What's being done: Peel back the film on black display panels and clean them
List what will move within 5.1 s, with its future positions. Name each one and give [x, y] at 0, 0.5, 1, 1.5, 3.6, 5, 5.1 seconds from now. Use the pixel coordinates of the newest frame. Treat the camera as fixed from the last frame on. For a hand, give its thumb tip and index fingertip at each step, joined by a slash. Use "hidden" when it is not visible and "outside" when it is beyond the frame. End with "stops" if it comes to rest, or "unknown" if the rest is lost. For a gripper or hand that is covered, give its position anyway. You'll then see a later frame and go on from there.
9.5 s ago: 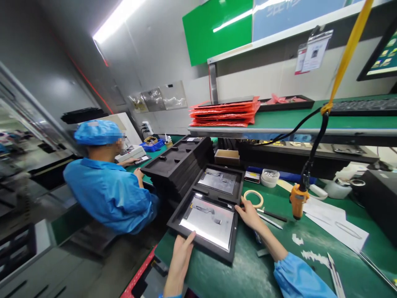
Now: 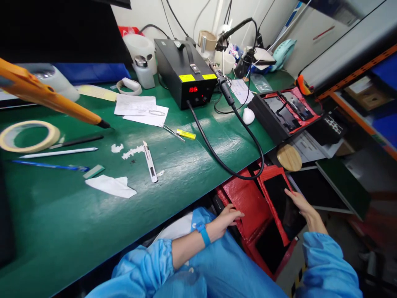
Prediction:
black display panel on red bubble wrap: [284, 204] [264, 220] [273, 212] [279, 182] [262, 199] hidden hidden
left hand: [243, 214]/[241, 210] [253, 212]/[251, 216] [269, 209]/[266, 207] [225, 235]/[225, 216] [245, 225]/[243, 209] [234, 224]/[236, 217] [233, 225]/[236, 218]
right hand: [275, 187]/[274, 188] [260, 195]/[260, 193] [268, 192]/[267, 193] [273, 166]/[274, 169] [256, 184]/[256, 186] unknown

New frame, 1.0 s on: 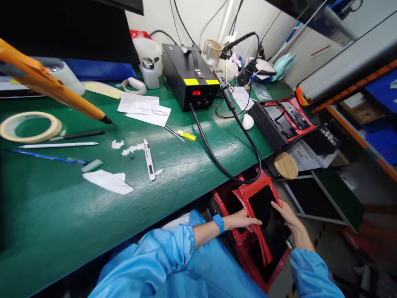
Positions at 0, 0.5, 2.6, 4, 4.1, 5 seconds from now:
black display panel on red bubble wrap: [268, 217] [275, 188] [258, 204] hidden hidden [248, 197]
left hand: [265, 214]/[262, 212] [220, 237]/[221, 219] [240, 228]/[239, 213] [229, 228]/[232, 221] [228, 229]/[232, 222] [227, 228]/[228, 225]
right hand: [264, 197]/[263, 198] [270, 172]/[270, 175] [252, 188]/[253, 191] unknown

